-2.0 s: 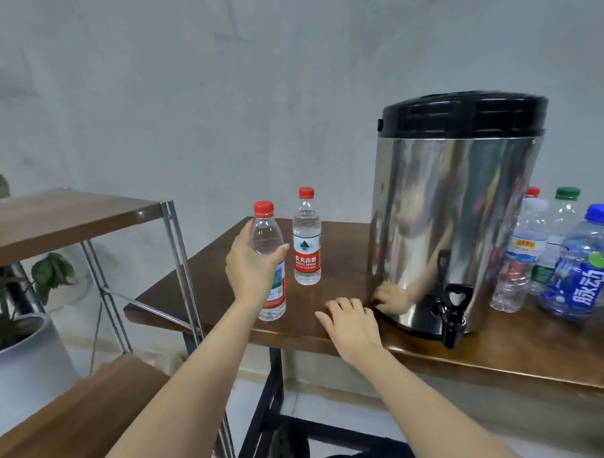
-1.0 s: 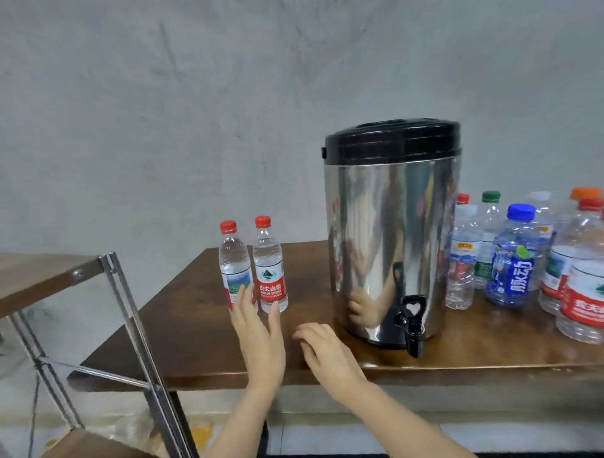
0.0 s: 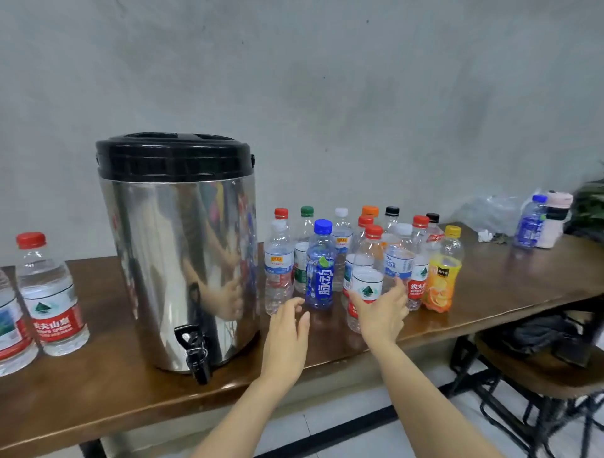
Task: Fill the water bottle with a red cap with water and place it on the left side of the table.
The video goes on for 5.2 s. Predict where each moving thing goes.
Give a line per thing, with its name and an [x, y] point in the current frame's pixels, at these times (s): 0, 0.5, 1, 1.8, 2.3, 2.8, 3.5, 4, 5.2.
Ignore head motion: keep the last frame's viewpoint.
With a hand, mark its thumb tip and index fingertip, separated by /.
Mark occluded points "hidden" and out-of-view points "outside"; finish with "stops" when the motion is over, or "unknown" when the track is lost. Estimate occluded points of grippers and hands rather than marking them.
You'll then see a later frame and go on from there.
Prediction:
red-capped water bottle with red and white label: [367, 280] [345, 285] [261, 389] outside outside [211, 455] [214, 437] stops
red bottle cap: [374, 230] [352, 233] [256, 322] [216, 395] [230, 362] [262, 347] hidden hidden [237, 375]
black dispenser tap lever: [189, 337] [189, 337] [189, 337] [189, 337] [189, 337] [189, 337] [189, 333] [187, 363] [209, 358]
left hand: [305, 313]/[304, 299] [309, 307]/[305, 289] [292, 399]/[254, 354] outside/[215, 409] outside/[207, 418] [230, 443]/[192, 403] [230, 433]/[189, 385] stops
right hand: [351, 290]/[397, 280] [321, 307]/[351, 290] [298, 389]/[284, 367] [208, 410]/[192, 397] [222, 373]/[214, 353] [251, 355]/[258, 333] [188, 332]/[185, 326] [189, 361]/[190, 357] [206, 366]/[210, 360]

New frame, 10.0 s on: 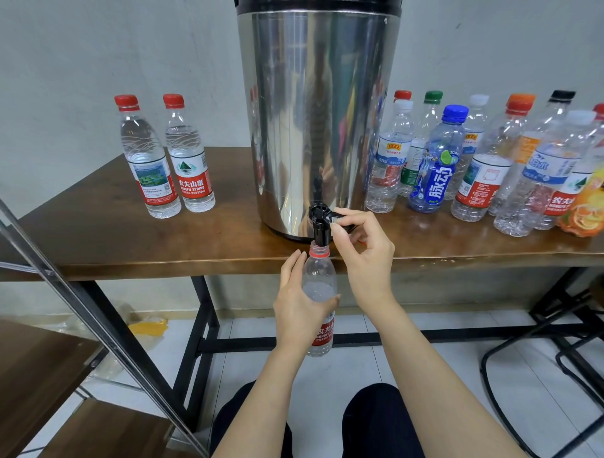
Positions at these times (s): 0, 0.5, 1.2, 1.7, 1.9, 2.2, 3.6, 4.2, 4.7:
red-capped water bottle with red and white label: [320, 298] [319, 299] [320, 299] [319, 298] [319, 300] [318, 299] [254, 305] [189, 272] [122, 181]
red bottle cap: [363, 239] [363, 239] [363, 239] [363, 239] [363, 239] [363, 239] [250, 242] [167, 200] [77, 99]
black dispenser tap lever: [340, 221] [339, 220] [340, 220] [331, 214] [319, 196] stops
left hand: [340, 294]/[305, 249] [340, 293]/[305, 249] [342, 293]/[305, 249] [340, 295]/[307, 250] [341, 295]/[306, 251] [339, 297]/[305, 251] [278, 307]/[246, 246] [215, 268]/[170, 211] [144, 159]/[75, 128]
right hand: [336, 223]/[336, 221] [336, 224]/[336, 221] [335, 226]/[336, 221] [327, 207]/[328, 210] [307, 183]/[311, 192] [354, 195]/[354, 187] [234, 255]/[249, 234] [168, 206]/[171, 196] [187, 193]/[192, 169]

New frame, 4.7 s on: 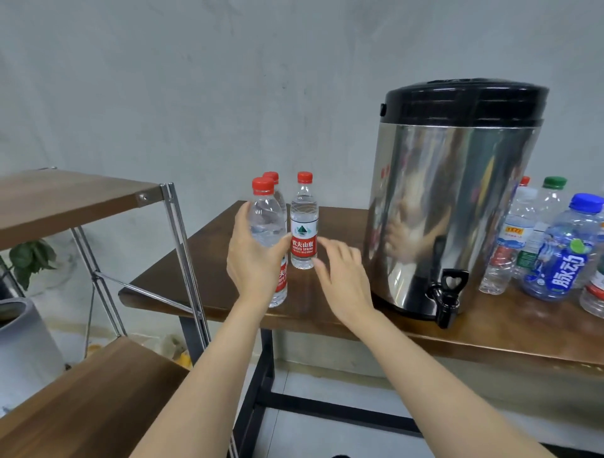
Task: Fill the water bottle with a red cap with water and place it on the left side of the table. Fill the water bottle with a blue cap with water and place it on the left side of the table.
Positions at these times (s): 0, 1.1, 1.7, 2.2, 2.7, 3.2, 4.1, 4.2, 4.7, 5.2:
red-capped water bottle with red and white label: [269, 244] [252, 219] [258, 221] stops
red bottle cap: [263, 185] [247, 176] stops
blue-labelled drink bottle: [564, 249] [564, 249] [564, 249] [564, 249] [564, 249] [553, 253] [440, 385] [429, 394] [409, 394] [418, 381]
blue bottle cap: [587, 202] [587, 202] [587, 202] [587, 202] [587, 202] [580, 205] [491, 326] [479, 331] [493, 310] [486, 318]
left hand: [292, 229]/[248, 201] [282, 239]/[235, 221] [293, 262]/[294, 257] [457, 313]/[470, 320] [524, 288]/[519, 282] [527, 293]/[518, 280] [510, 408]/[470, 340] [487, 410]/[453, 345] [452, 400]/[424, 352] [462, 380]/[414, 326]
right hand: [315, 258]/[319, 236] [295, 256]/[326, 233] [324, 270]/[335, 247] [477, 323]/[462, 308] [585, 239]/[593, 210] [568, 210]/[578, 198] [455, 312]/[507, 329] [448, 327]/[475, 332] [483, 317]/[475, 299] [479, 319]/[482, 300]

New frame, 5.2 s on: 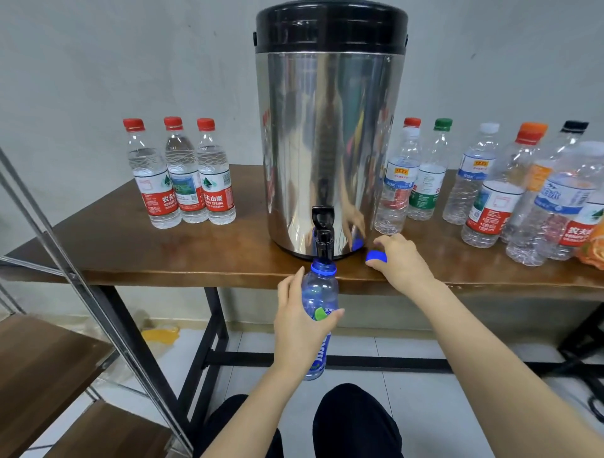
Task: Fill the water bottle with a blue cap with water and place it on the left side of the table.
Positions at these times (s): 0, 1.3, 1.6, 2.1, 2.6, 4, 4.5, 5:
black dispenser tap lever: [323, 216] [327, 238] [338, 244] [341, 242] stops
left hand: [343, 311]/[306, 269] [346, 304]/[318, 266] stops
right hand: [370, 258]/[376, 241] [309, 250]/[319, 248] [332, 248]/[331, 236] [339, 243]/[337, 237] [340, 239]/[341, 241] [337, 242]/[338, 244] stops

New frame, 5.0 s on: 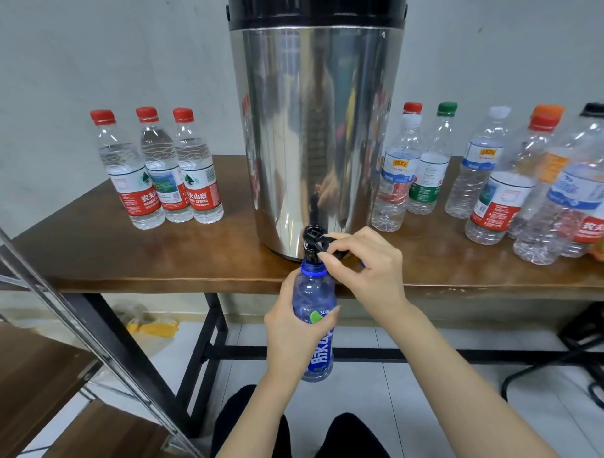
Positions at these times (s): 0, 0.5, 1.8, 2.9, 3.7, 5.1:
black dispenser tap lever: [333, 246] [333, 246] [336, 249] [336, 250] [333, 249] [312, 221]
right hand: [325, 248]/[329, 249] [325, 251]/[329, 247] [333, 261]/[334, 245] [334, 264]/[334, 249] [333, 256]/[334, 249] [365, 263]/[370, 245]

